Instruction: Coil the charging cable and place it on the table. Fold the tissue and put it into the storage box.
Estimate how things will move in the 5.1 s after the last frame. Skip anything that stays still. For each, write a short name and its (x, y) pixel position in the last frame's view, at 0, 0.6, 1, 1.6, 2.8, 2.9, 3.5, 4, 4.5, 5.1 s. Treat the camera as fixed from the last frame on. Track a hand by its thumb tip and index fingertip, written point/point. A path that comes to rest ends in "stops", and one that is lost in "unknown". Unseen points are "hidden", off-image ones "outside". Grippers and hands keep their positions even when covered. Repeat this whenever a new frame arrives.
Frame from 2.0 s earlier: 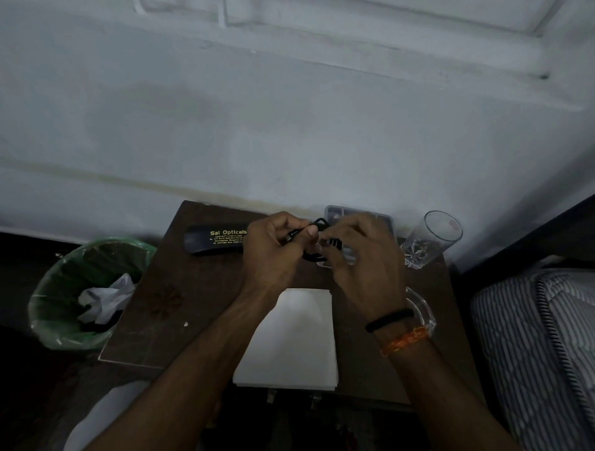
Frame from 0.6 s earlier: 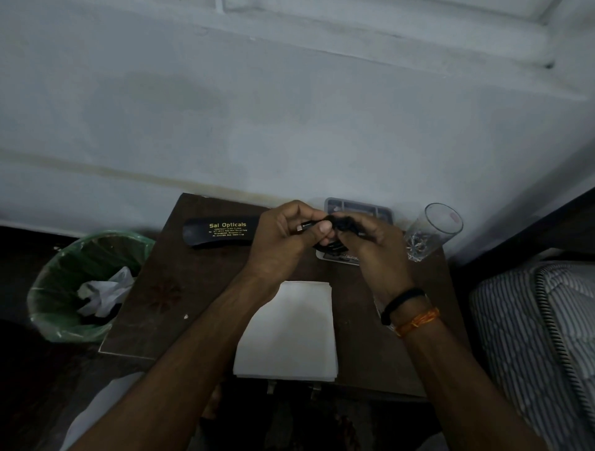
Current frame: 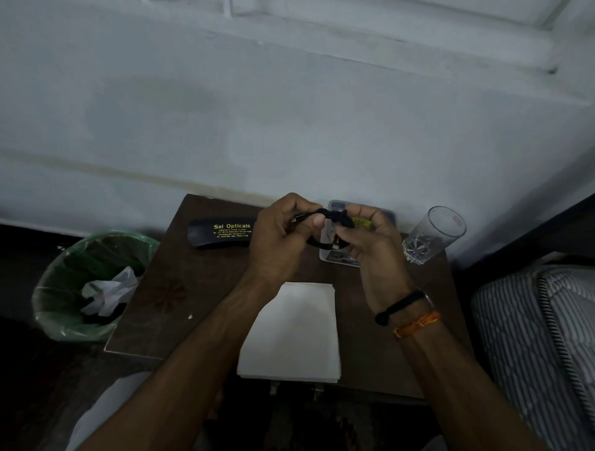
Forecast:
black charging cable: (328, 228) (327, 236) (297, 263) (289, 247) (297, 232) stops
white tissue bunch: (292, 332) (292, 332) (292, 332) (292, 332) (288, 327) (289, 326) (306, 288) (322, 253) stops
left hand: (320, 219)/(321, 214) (318, 222)/(318, 225) (293, 247)/(283, 253) (276, 246)/(265, 245) (277, 294)/(284, 269) (279, 293)/(285, 268) (293, 266)/(287, 253) (304, 235)/(292, 210) (308, 247)/(311, 231) (303, 252)/(312, 233)
right hand: (336, 230)/(342, 210) (335, 239)/(337, 219) (305, 260)/(306, 263) (291, 251)/(302, 252) (308, 323)/(314, 291) (307, 316)/(314, 289) (325, 275)/(337, 267) (331, 263)/(332, 240) (334, 249)/(330, 229) (327, 263)/(324, 234)

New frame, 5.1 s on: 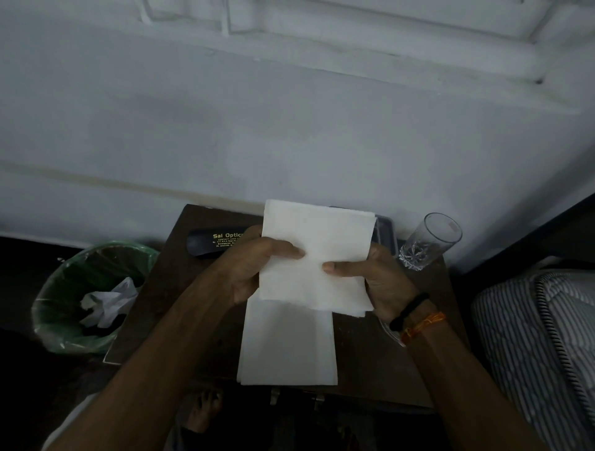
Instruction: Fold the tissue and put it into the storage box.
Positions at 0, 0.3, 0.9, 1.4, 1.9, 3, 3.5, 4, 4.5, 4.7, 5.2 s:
white tissue bunch: (316, 258) (320, 256) (323, 257) (325, 259) (327, 256) (323, 282) (335, 264) (374, 257) (371, 282) (368, 286) (359, 268)
left hand: (302, 259)/(310, 241) (312, 260)/(314, 237) (312, 266)/(318, 241) (300, 244)/(308, 246) (288, 246)/(299, 250) (320, 287)/(318, 275) (309, 275)/(316, 260) (308, 268)/(303, 259) (307, 272)/(302, 264) (320, 281)/(317, 258) (343, 277)/(346, 259)
right hand: (325, 270)/(322, 241) (324, 265)/(317, 235) (327, 267)/(319, 236) (350, 254)/(349, 255) (365, 252)/(366, 249) (336, 270)/(338, 253) (360, 250)/(356, 234) (385, 252)/(393, 231) (374, 278)/(380, 254) (370, 284)/(376, 261) (384, 241)/(388, 234)

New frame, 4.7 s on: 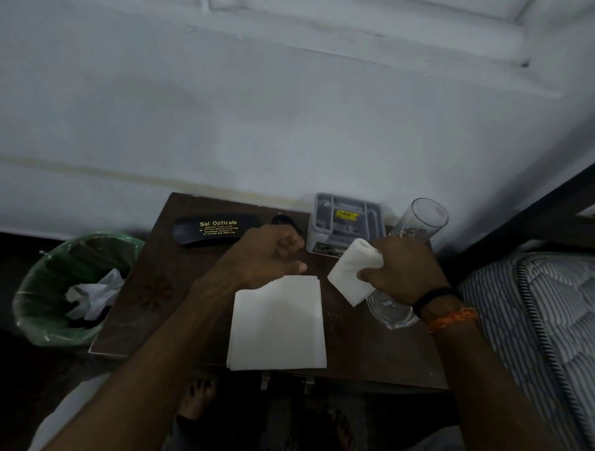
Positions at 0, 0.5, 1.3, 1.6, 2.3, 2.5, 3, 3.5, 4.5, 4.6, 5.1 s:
white tissue bunch: (355, 271) (347, 251) (411, 187) (413, 188) (366, 185) (365, 185) (372, 176) (365, 183) (362, 192) (364, 188) (357, 198)
grey plastic storage box: (345, 225) (345, 225) (345, 225) (355, 223) (350, 238) stops
left hand: (308, 266)/(305, 244) (330, 261)/(333, 245) (340, 247)/(332, 212) (321, 240)/(321, 230) (335, 211)/(327, 201) (332, 211)/(327, 213) (346, 210)/(331, 203) (330, 218)/(338, 213) (334, 224)/(337, 218) (334, 219)/(337, 208) (329, 215)/(331, 212)
right hand: (358, 269)/(364, 246) (371, 225)/(374, 218) (394, 204)/(397, 197) (393, 205)/(398, 199) (352, 209)/(354, 195) (349, 211)/(353, 199) (350, 215)/(368, 204) (348, 221)/(353, 216) (353, 216)/(362, 221) (355, 207)/(362, 201) (353, 212)/(360, 209)

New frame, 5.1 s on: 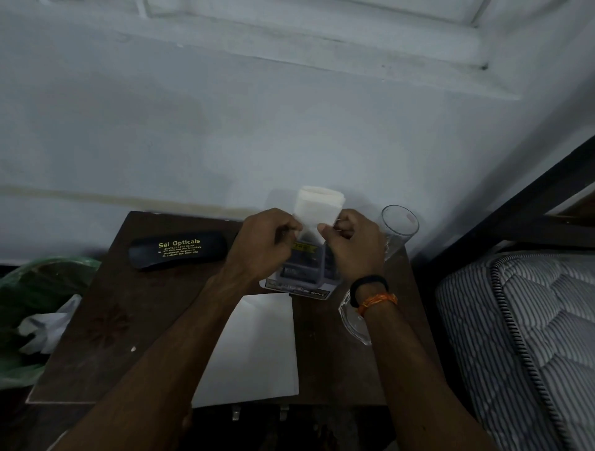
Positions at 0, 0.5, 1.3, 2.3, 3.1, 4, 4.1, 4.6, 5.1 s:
white tissue bunch: (317, 214) (313, 220) (284, 235) stops
white tissue bunch: (251, 349) (251, 349) (239, 348) (245, 313) (255, 264) (249, 280) (252, 289) stops
left hand: (295, 230)/(297, 226) (293, 234)/(297, 229) (246, 242)/(258, 237) (233, 292)/(233, 284) (245, 258)/(242, 228) (241, 279)/(240, 249) (245, 287)/(244, 256) (250, 295)/(244, 265) (232, 293)/(242, 257)
right hand: (320, 225)/(327, 222) (320, 233)/(326, 230) (244, 345)/(240, 287) (272, 306)/(276, 287) (269, 266)/(272, 236) (261, 282)/(268, 261) (262, 292)/(270, 269) (262, 305)/(278, 276) (284, 282)/(282, 261)

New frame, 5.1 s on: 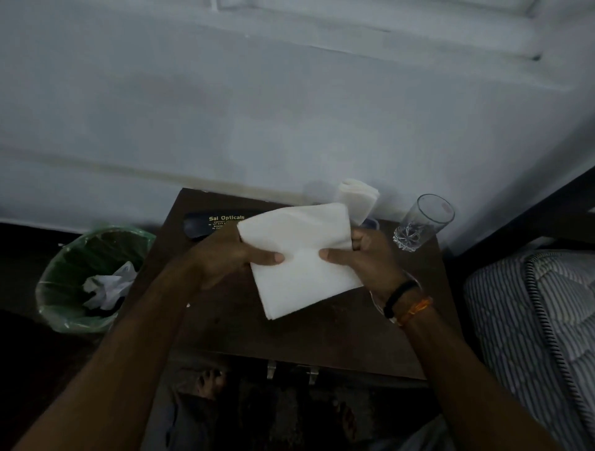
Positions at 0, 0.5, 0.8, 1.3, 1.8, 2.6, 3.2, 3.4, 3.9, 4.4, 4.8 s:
white tissue bunch: (300, 259) (297, 277) (301, 239) (301, 254) (302, 263) (306, 262) (307, 247) (313, 244) (322, 234) (321, 235) (324, 230)
left hand: (279, 260)/(288, 230) (293, 262)/(296, 255) (287, 233)/(289, 219) (290, 252)/(274, 227) (293, 262)/(285, 244) (300, 261)/(289, 240) (289, 252)/(293, 233) (298, 248)/(301, 230) (310, 229)/(306, 222) (301, 230)/(309, 220) (299, 233)/(306, 212)
right hand: (324, 256)/(322, 237) (313, 260)/(312, 245) (315, 246)/(315, 218) (307, 260)/(318, 234) (304, 271)/(318, 244) (308, 269)/(320, 248) (318, 264)/(317, 242) (321, 257)/(317, 234) (324, 245)/(325, 216) (322, 245)/(320, 215) (324, 239)/(321, 205)

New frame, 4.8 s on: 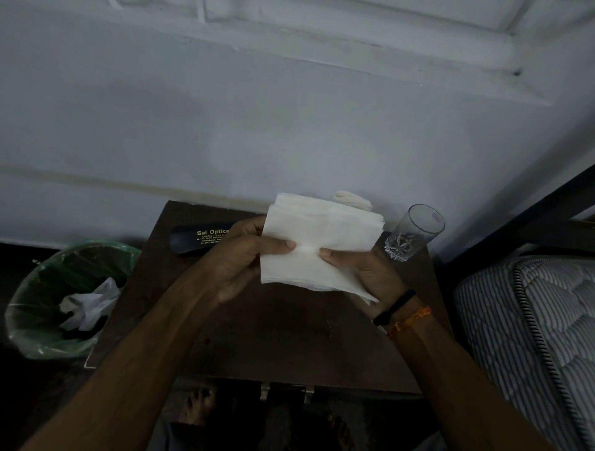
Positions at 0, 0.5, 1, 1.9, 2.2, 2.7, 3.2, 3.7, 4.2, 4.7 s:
white tissue bunch: (318, 245) (315, 252) (315, 254) (323, 255) (324, 260) (314, 260) (312, 283) (314, 280) (337, 210) (358, 206)
left hand: (292, 248)/(300, 226) (276, 244)/(286, 235) (260, 235)/(283, 250) (298, 251)/(299, 219) (295, 264)/(304, 230) (301, 267)/(302, 246) (296, 292)/(303, 265) (300, 289)/(307, 264) (323, 231)/(320, 214) (337, 227)/(332, 221)
right hand: (319, 254)/(315, 218) (338, 248)/(335, 249) (356, 231)/(349, 242) (330, 248)/(329, 233) (334, 256)/(338, 241) (312, 276)/(323, 234) (309, 298)/(319, 270) (313, 292)/(320, 266) (339, 248)/(343, 237) (354, 230)/(358, 232)

